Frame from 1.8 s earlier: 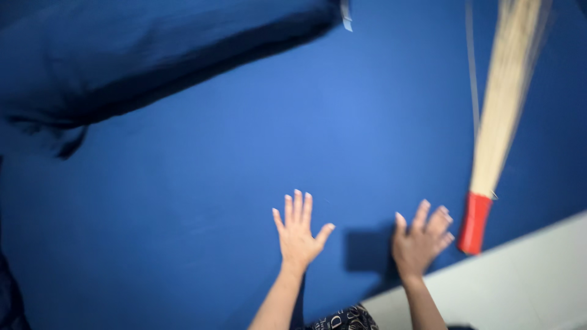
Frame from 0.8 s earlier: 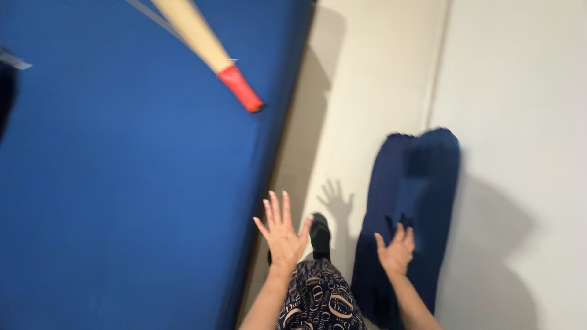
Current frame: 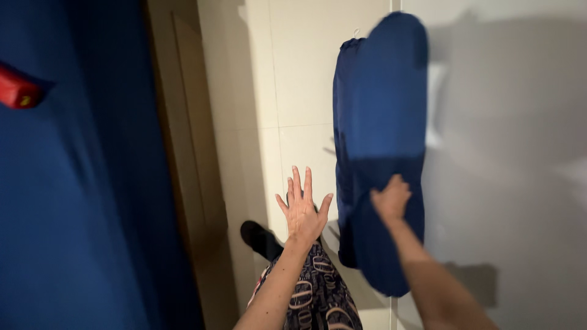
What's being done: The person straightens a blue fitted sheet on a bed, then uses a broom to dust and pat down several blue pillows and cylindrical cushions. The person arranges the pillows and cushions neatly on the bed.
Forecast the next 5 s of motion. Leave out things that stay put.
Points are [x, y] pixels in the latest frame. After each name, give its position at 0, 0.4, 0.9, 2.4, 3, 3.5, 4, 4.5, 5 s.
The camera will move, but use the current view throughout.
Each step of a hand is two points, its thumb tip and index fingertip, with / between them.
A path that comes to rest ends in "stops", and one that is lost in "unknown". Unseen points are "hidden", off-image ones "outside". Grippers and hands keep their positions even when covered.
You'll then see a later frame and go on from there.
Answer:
stick broom with red handle: [7, 85] [7, 85] [7, 85] [7, 85] [7, 85] [7, 85] [7, 85] outside [311, 148]
navy bolster cushion: [345, 151] [345, 151] [403, 96] [253, 313] outside outside [140, 271] [86, 284] [149, 311]
blue bolster cushion: [387, 154] [352, 128] [338, 125] [322, 209] stops
left hand: [333, 196]/[309, 169] [339, 159]/[328, 139] [368, 163]/[341, 120] outside/[172, 318] outside [135, 328]/[122, 307] [160, 286]/[139, 273] [165, 290]/[68, 251] [177, 275]/[119, 262]
right hand: [371, 190]/[393, 179] [329, 156]/[329, 151] [384, 141]/[431, 124] [334, 290]/[345, 260] [203, 325]/[224, 258] [229, 194]/[241, 191] [201, 103]/[207, 76] [219, 167]/[209, 148] [353, 167]/[364, 145]

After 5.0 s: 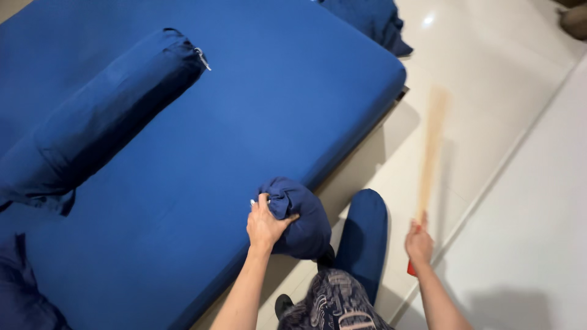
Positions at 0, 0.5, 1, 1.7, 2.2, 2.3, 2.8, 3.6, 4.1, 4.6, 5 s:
stick broom with red handle: [427, 179] [350, 237] [313, 267] [466, 257] [443, 207] [369, 209] [399, 205] [338, 285] outside [373, 192] [331, 110]
navy bolster cushion: [298, 220] [283, 233] [272, 221] [302, 224] [259, 202] [246, 198] [246, 198] [252, 258] [215, 235] [204, 222] [231, 196]
left hand: [299, 217]/[267, 193] [273, 206]/[249, 170] [253, 220]/[255, 197] [275, 207]/[264, 191] [181, 191]/[170, 185] [161, 190]/[154, 187] [149, 193]/[145, 189] [227, 232]/[237, 230] [158, 236]/[154, 232] [101, 219]/[100, 220] [114, 204]/[111, 198]
right hand: [414, 218]/[425, 208] [356, 293]/[359, 275] [336, 325]/[341, 309] [384, 321]/[408, 306] [385, 294]/[393, 285] [353, 305]/[369, 287] [372, 298]/[385, 279] [362, 324]/[367, 308] [379, 326]/[390, 319] [368, 248]/[384, 223] [345, 164]/[353, 139]

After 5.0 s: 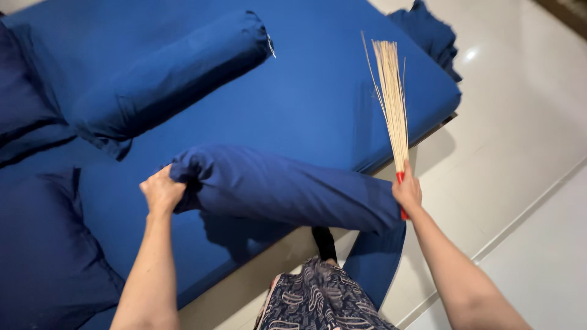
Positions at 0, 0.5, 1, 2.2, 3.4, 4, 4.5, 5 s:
stick broom with red handle: [396, 128] [384, 87] stops
navy bolster cushion: [284, 190] [284, 215] [293, 211] [254, 187] [246, 180] [243, 182] [237, 176] [238, 174]
left hand: [182, 174]/[179, 168] [173, 212]/[167, 202] [156, 250]/[147, 241] [355, 136]/[344, 125] [328, 145]/[303, 126] [265, 192]/[241, 168] [162, 200]/[145, 244] [149, 206]/[160, 220]
right hand: [396, 182]/[409, 159] [422, 174]/[429, 186] [419, 153]/[414, 169] [367, 138]/[363, 141] [358, 163]/[362, 163] [316, 151]/[314, 126] [302, 141]/[309, 109] [304, 112]/[323, 114]

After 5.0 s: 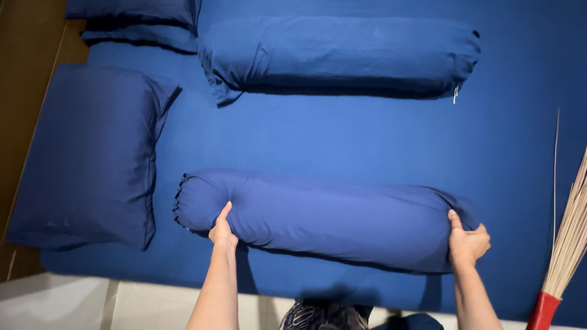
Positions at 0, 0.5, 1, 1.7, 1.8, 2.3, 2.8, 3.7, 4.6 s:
navy bolster cushion: [328, 220] [344, 115] [338, 110] [325, 113] stops
blue bolster cushion: [411, 323] [411, 323] [411, 323] [411, 323] [411, 323] [411, 323] [411, 323] outside outside
left hand: [230, 202]/[228, 215] [232, 108]/[232, 121] [279, 135]/[265, 93] [288, 133]/[270, 99] [314, 162]/[302, 131] [379, 290]/[385, 257] [448, 317]/[479, 291] outside/[506, 315] outside/[512, 317]
right hand: [450, 212]/[470, 228] [497, 112]/[516, 107] [406, 138]/[438, 106] [441, 159]/[454, 146] [433, 205]/[458, 189] [462, 300]/[477, 292] outside outside outside

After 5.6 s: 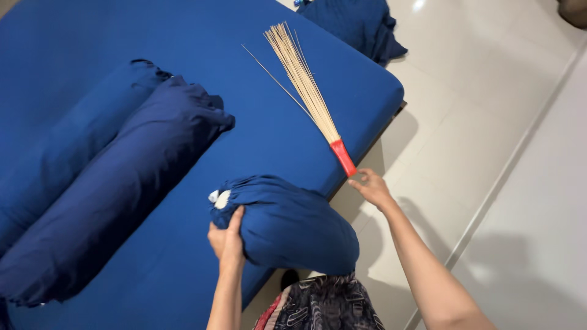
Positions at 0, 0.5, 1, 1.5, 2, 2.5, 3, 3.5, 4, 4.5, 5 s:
stick broom with red handle: [310, 101] [317, 101] [332, 137] [309, 142] [414, 40] [446, 13] [250, 79] [360, 30] [403, 94] [356, 118] [315, 80]
blue bolster cushion: [286, 225] [285, 217] [296, 214] [257, 134] [263, 106] [263, 34] [215, 157] [210, 155] [218, 150] [202, 102] [236, 163]
left hand: [240, 206]/[229, 206] [239, 203]/[228, 205] [252, 204]/[244, 205] [153, 71]/[156, 73] outside [204, 37]/outside [143, 255]/[127, 250] [130, 255]/[147, 235] [137, 239]/[146, 223] [104, 173]/[64, 149] [175, 271]/[168, 266]
right hand: [350, 183]/[360, 170] [335, 155]/[346, 127] [366, 174]/[356, 171] [359, 202]/[354, 188] [444, 156]/[414, 143] [482, 116]/[450, 105] [377, 159]/[360, 128] [387, 100]/[380, 87] [415, 114]/[407, 133] [394, 152]/[386, 143] [376, 147]/[365, 129]

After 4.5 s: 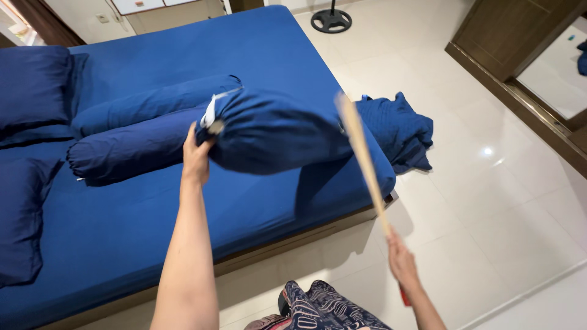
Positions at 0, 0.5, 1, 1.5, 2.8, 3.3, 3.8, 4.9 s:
stick broom with red handle: [376, 197] [354, 154] [374, 174] [383, 179] [418, 136] [414, 139] [415, 183] [364, 142]
blue bolster cushion: [280, 133] [277, 184] [282, 193] [286, 198] [277, 182] [278, 182] [277, 177] [222, 190]
left hand: [212, 140]/[205, 120] [198, 226]/[196, 220] [193, 206]/[194, 203] [193, 208]/[195, 205] [183, 193]/[189, 206] [182, 213]/[197, 215] [196, 228]/[210, 225] [120, 200]/[113, 202]
right hand: [392, 237]/[392, 229] [373, 218]/[374, 204] [397, 204]/[397, 202] [401, 206]/[403, 213] [405, 209]/[414, 200] [410, 209]/[413, 203] [405, 218]/[407, 221] [368, 184]/[374, 173]

